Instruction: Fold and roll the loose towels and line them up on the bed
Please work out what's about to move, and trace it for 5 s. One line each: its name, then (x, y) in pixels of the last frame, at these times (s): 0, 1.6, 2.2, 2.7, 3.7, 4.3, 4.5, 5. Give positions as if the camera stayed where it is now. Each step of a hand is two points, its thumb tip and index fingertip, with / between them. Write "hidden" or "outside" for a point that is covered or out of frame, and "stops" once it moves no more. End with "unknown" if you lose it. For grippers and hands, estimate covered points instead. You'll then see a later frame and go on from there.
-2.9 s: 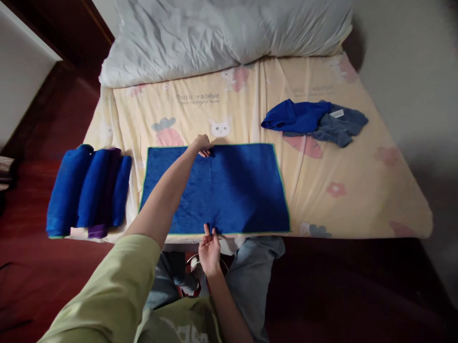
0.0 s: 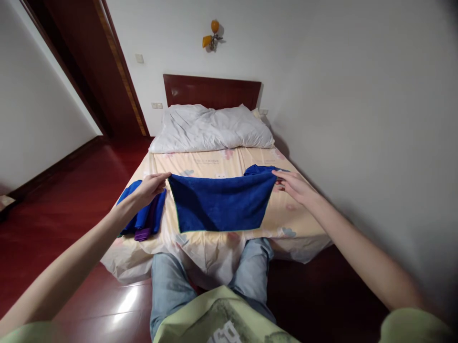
blue towel with green trim: (221, 202) (214, 210) (213, 215) stops
right hand: (269, 173)/(275, 177) (249, 227)/(248, 229) (247, 234)/(248, 236) (247, 236)/(248, 237) (234, 197)/(231, 197) stops

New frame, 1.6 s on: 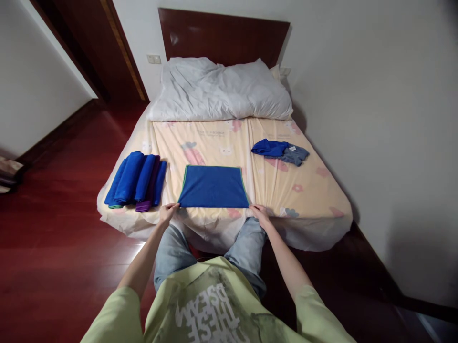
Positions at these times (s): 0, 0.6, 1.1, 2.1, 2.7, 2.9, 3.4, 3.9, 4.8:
right hand: (249, 206)/(248, 207) (247, 212)/(248, 214) (247, 214)/(247, 215) (236, 174)/(233, 173) stops

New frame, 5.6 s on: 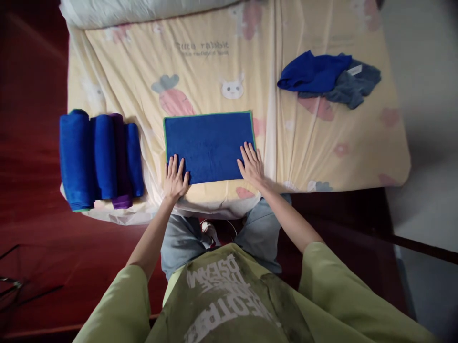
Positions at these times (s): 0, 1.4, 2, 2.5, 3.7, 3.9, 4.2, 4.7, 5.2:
left hand: (188, 174)/(184, 159) (172, 186)/(177, 181) (167, 182)/(171, 175) (163, 178)/(166, 176) (162, 176)/(164, 177) (163, 175)/(165, 176) (166, 175)/(166, 174) stops
right hand: (239, 162)/(240, 146) (257, 173)/(247, 172) (261, 171)/(253, 166) (259, 166)/(257, 164) (261, 164)/(258, 162) (260, 164)/(258, 161) stops

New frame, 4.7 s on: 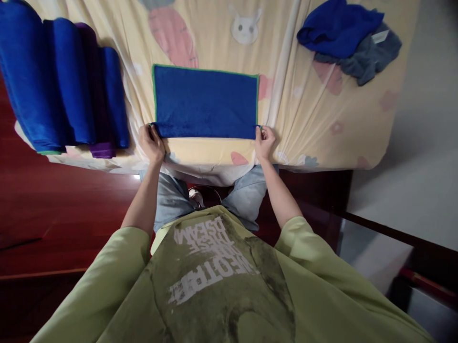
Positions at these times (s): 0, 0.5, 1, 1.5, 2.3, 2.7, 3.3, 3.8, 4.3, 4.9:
left hand: (157, 125)/(156, 126) (159, 126)/(158, 126) (158, 126)/(154, 123) (162, 128)/(157, 123) (162, 129)/(159, 125) (162, 130)/(165, 129) (170, 139)/(166, 128) (162, 132)/(162, 125) (160, 129)/(158, 125) (153, 118)/(152, 121)
right hand: (259, 125)/(256, 128) (257, 125)/(256, 129) (255, 125)/(255, 128) (256, 125)/(255, 129) (255, 126)/(257, 128) (255, 131)/(250, 132) (249, 138)/(249, 130) (254, 131)/(250, 128) (255, 130)/(252, 127) (261, 120)/(257, 124)

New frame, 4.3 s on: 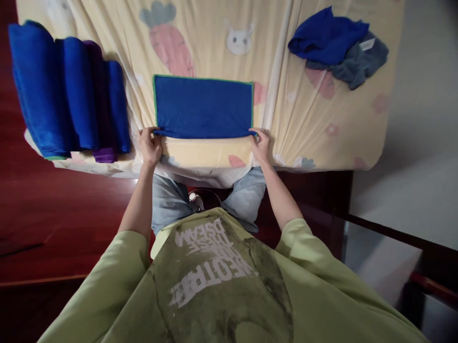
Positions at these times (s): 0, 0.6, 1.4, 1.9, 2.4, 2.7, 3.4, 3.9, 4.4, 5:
left hand: (160, 134)/(159, 131) (154, 124)/(153, 127) (153, 123)/(154, 128) (153, 123)/(154, 126) (154, 123)/(155, 125) (155, 123)/(156, 126) (155, 125)/(154, 124) (165, 133)/(165, 126) (168, 134)/(165, 124) (162, 135)/(164, 123)
right hand: (252, 134)/(249, 131) (257, 124)/(253, 128) (257, 125)/(253, 128) (257, 125)/(252, 127) (256, 125)/(252, 126) (255, 124)/(252, 128) (254, 126)/(254, 129) (249, 135)/(246, 129) (249, 137)/(247, 125) (252, 137)/(247, 124)

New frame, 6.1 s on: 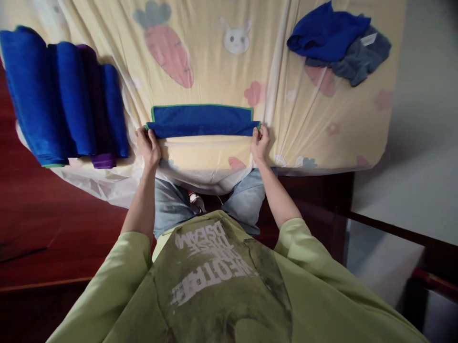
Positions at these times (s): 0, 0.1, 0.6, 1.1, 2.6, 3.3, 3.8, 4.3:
left hand: (152, 129)/(151, 128) (152, 129)/(151, 128) (153, 132)/(149, 127) (155, 132)/(152, 129) (166, 138)/(162, 128) (157, 132)/(162, 142) (152, 129)/(151, 129) (156, 129)/(153, 124)
right hand: (254, 127)/(253, 123) (254, 127)/(253, 123) (254, 127)/(254, 122) (253, 127)/(256, 124) (247, 134)/(247, 125) (249, 134)/(248, 128) (254, 131)/(251, 130) (253, 128)/(249, 130)

